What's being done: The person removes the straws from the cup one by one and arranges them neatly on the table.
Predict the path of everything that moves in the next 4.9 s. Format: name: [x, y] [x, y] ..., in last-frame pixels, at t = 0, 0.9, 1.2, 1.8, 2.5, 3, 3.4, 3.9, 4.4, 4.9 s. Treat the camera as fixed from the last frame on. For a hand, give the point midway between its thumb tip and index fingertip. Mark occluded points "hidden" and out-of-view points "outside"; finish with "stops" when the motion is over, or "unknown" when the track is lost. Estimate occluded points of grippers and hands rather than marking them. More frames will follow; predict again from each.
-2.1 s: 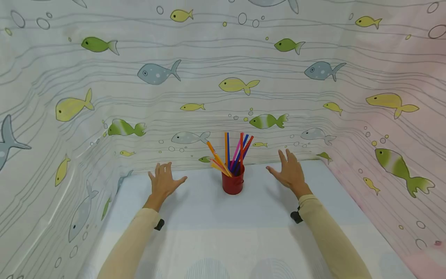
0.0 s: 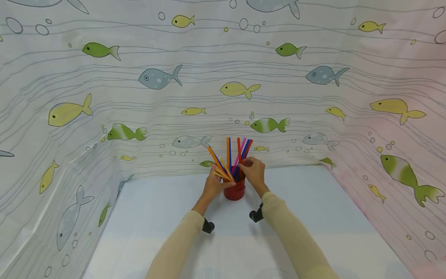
red straw: [240, 162] [241, 153] [248, 139] [263, 156] [260, 187] [258, 196] [258, 197] stops
right hand: [237, 164] [238, 152] [245, 137] [259, 149] [256, 179] [254, 189] [253, 192] [253, 193] [253, 187] [248, 162]

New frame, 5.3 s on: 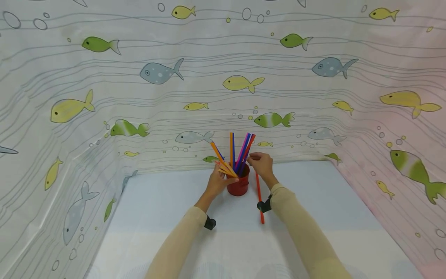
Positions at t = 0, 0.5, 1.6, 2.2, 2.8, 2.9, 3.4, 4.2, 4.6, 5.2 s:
purple straw: [242, 155] [242, 156] [255, 137] [269, 148] [268, 179] [268, 183] [266, 194] [263, 195] stops
right hand: [244, 157] [242, 158] [252, 135] [267, 140] [265, 170] [264, 174] [262, 184] [259, 186] [258, 187] [258, 171]

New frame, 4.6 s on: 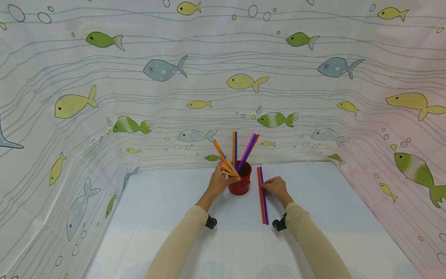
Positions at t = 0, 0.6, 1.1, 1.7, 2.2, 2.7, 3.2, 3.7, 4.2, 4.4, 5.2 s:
red straw: [247, 156] [247, 156] [247, 156] [247, 156] [248, 154] [254, 145] [272, 136] [278, 162] [274, 188] [272, 192] [268, 196]
right hand: [259, 186] [260, 170] [251, 154] [245, 153] [245, 152] [253, 139] [271, 127] [277, 149] [270, 174] [268, 180] [263, 184]

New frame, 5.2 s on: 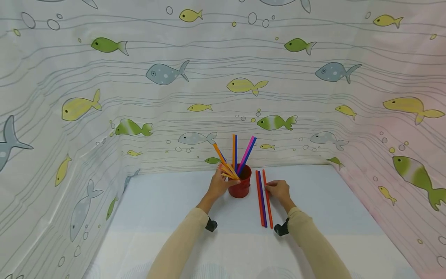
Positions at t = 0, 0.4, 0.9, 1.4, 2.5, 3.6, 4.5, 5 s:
blue straw: [245, 159] [245, 159] [245, 159] [245, 159] [244, 159] [258, 138] [271, 171] [270, 189]
right hand: [263, 187] [262, 187] [261, 181] [253, 162] [241, 158] [257, 133] [269, 160] [266, 178]

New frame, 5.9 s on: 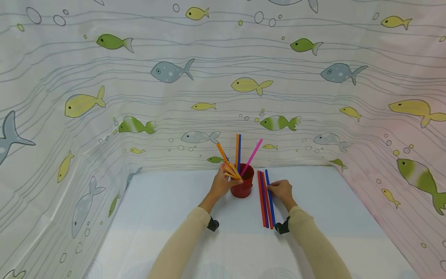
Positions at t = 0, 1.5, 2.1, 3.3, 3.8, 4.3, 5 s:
pink straw: [250, 159] [250, 159] [251, 159] [255, 149] [274, 138] [279, 170] [277, 195]
right hand: [266, 188] [258, 161] [248, 160] [254, 143] [275, 131] [278, 158] [273, 183]

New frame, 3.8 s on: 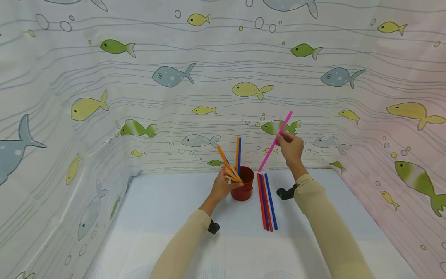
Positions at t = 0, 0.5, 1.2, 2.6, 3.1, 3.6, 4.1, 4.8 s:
pink straw: [275, 141] [280, 172] [278, 197] [272, 201] [278, 209] stops
right hand: [275, 134] [278, 161] [273, 186] [269, 191] [264, 173] [250, 157] [238, 159] [236, 162]

